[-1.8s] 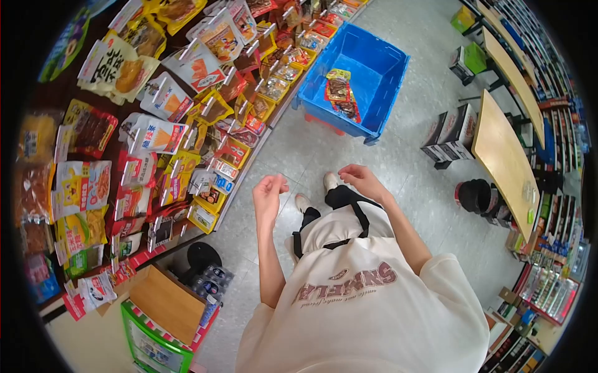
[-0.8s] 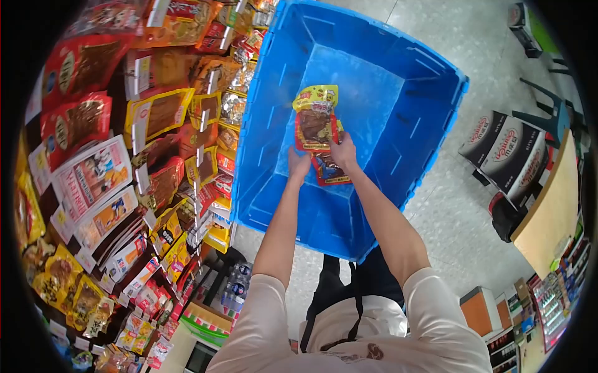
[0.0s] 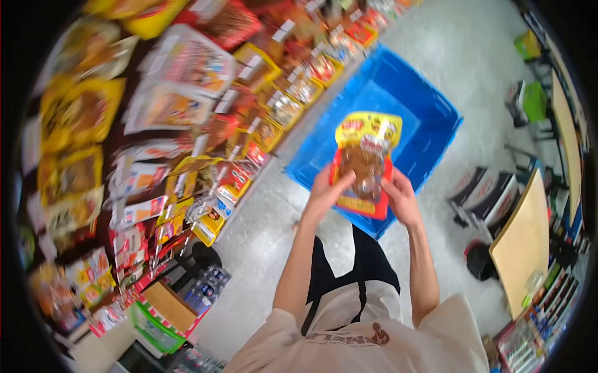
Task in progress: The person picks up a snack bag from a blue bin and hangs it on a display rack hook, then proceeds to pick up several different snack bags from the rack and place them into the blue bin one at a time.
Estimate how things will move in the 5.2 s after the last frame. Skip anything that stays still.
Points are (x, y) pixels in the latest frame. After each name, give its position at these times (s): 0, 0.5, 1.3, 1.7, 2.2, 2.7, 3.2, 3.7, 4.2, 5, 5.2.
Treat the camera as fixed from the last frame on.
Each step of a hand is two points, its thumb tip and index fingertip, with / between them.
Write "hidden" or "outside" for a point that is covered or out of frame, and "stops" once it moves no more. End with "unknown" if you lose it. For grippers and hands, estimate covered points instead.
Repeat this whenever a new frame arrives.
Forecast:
yellow and red snack bag: (364, 164) (171, 308) (96, 276) (86, 275) (80, 267) (74, 270) (74, 251) (74, 245) (70, 245) (70, 242) (71, 240)
left hand: (355, 174)/(350, 162) (182, 320)/(176, 306) (96, 278)/(98, 271) (84, 267)/(89, 265) (78, 275)/(78, 269) (76, 279)/(77, 276) (71, 265)/(74, 259) (78, 261)/(75, 254) (83, 256)/(76, 254) (79, 253)/(73, 253) (80, 250)/(74, 248)
right hand: (383, 181)/(377, 173) (161, 311)/(157, 301) (83, 270)/(86, 267) (72, 275)/(63, 269) (69, 293)/(58, 274) (68, 288)/(56, 268) (73, 257)/(63, 252) (66, 247)/(61, 242) (63, 243)/(58, 245) (63, 237)/(59, 234) (63, 236)/(60, 233)

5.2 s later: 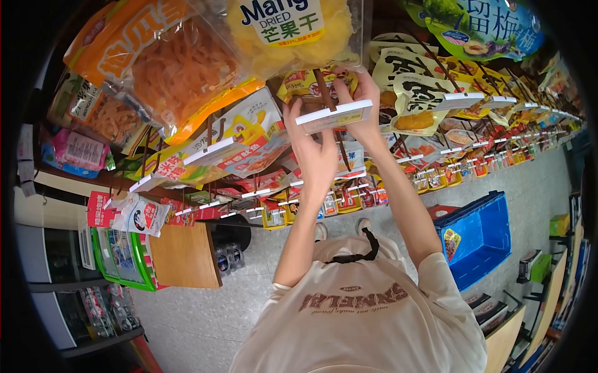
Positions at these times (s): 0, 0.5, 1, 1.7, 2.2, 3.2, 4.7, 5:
yellow and red snack bag: (316, 94) (317, 93) (317, 93) (319, 93) (320, 90) (323, 91) (324, 103) (324, 103)
left hand: (325, 121)/(298, 103) (327, 126)/(299, 103) (327, 122)/(301, 102) (328, 125)/(305, 105) (329, 130)/(307, 111) (330, 137)/(305, 113) (378, 253)/(378, 244) (410, 279)/(409, 272)
right hand: (340, 80)/(338, 71) (341, 80)/(338, 72) (349, 86)/(344, 84) (350, 100)/(334, 95) (349, 101)/(337, 96) (345, 108)/(337, 97) (409, 239)/(411, 230) (413, 279)/(413, 272)

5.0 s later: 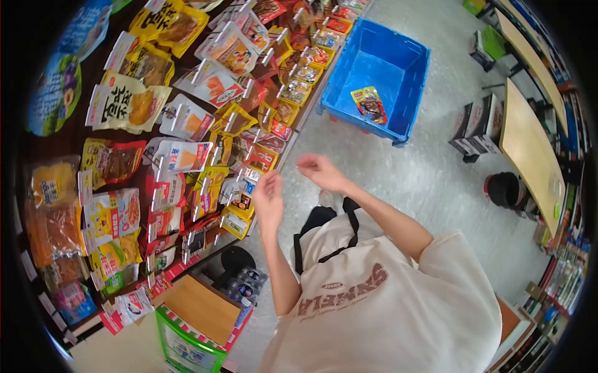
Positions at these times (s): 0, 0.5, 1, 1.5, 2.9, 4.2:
yellow and red snack bag: (370, 105) (370, 105) (368, 104) (370, 104) (213, 228) (136, 201)
left hand: (277, 178)/(274, 172) (372, 134)/(364, 129) (365, 111)/(353, 113) (362, 101)/(360, 104) (225, 242)/(221, 237) (132, 208)/(136, 204)
right hand: (300, 171)/(297, 165) (380, 128)/(379, 126) (377, 107)/(384, 107) (381, 110)/(379, 110) (221, 212)/(211, 208) (109, 185)/(103, 181)

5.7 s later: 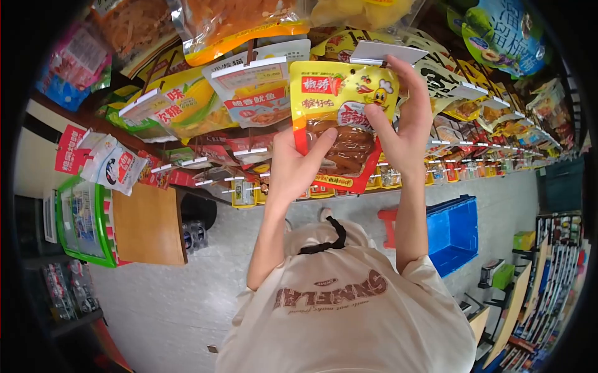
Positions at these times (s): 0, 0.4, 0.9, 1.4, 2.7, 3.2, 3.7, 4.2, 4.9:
yellow and red snack bag: (342, 126) (352, 117) (354, 107) (351, 86) (346, 81) stops
white hinged price tag holder: (388, 53) (385, 53) (383, 54) (383, 78) (380, 71) stops
left hand: (332, 132)/(331, 131) (342, 123)/(339, 121) (345, 112)/(344, 111) (343, 99)/(337, 91) (317, 106)/(313, 101) (319, 101)/(315, 97) (321, 103)/(313, 95) (320, 106)/(317, 101) (320, 105)/(312, 96)
right hand: (364, 106)/(389, 63) (371, 105)/(397, 66) (366, 103)/(398, 65) (366, 95)/(414, 67) (370, 89)/(379, 79) (371, 84)/(378, 74) (371, 85)/(380, 72) (378, 87)/(382, 79) (377, 85)/(383, 75)

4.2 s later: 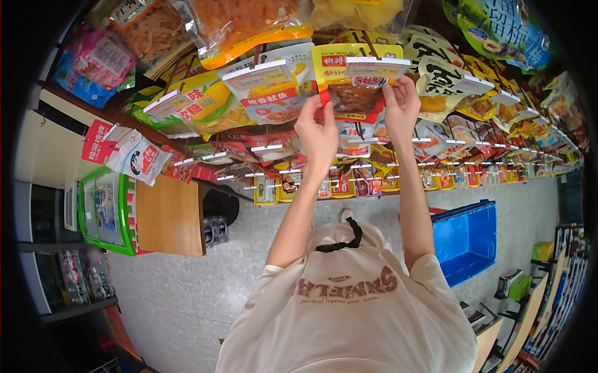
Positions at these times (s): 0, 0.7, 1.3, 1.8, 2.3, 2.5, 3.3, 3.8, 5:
left hand: (330, 105)/(327, 100) (330, 104)/(322, 95) (326, 104)/(315, 94) (311, 111)/(297, 103) (223, 159)/(218, 156) (223, 189)/(221, 187) (280, 324)/(275, 323) (276, 329)/(273, 327) (298, 352)/(297, 351)
right hand: (385, 85)/(389, 77) (384, 84)/(390, 73) (381, 88)/(388, 74) (375, 96)/(391, 81) (354, 138)/(381, 115) (350, 166)/(371, 147) (349, 300)/(354, 288) (361, 329)/(369, 320) (382, 353)/(388, 346)

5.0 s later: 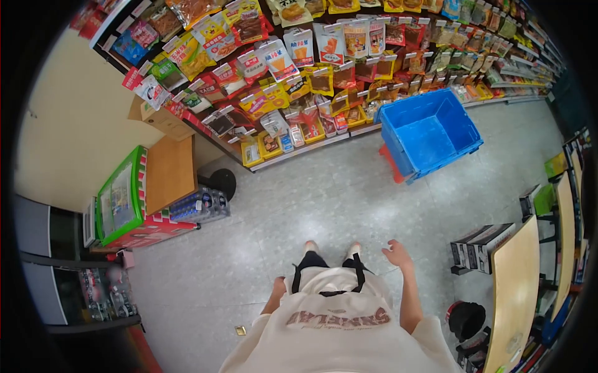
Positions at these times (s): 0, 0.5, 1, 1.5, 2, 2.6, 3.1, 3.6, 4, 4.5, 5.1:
left hand: (288, 278)/(288, 279) (294, 279)/(293, 281) (302, 215)/(299, 216) (278, 100)/(271, 98) (279, 81)/(270, 78) (273, 81)/(267, 81) (272, 81)/(267, 81) (273, 84)/(267, 83) (275, 95)/(274, 93) (317, 136)/(319, 137) (375, 151)/(382, 153)
right hand: (382, 250)/(389, 243) (366, 224)/(370, 217) (369, 168)/(372, 166) (305, 93)/(308, 90) (290, 74)/(295, 65) (286, 75)/(289, 68) (286, 75)/(289, 70) (290, 74)/(292, 69) (326, 86)/(329, 81) (406, 152)/(415, 154) (429, 170)/(432, 177)

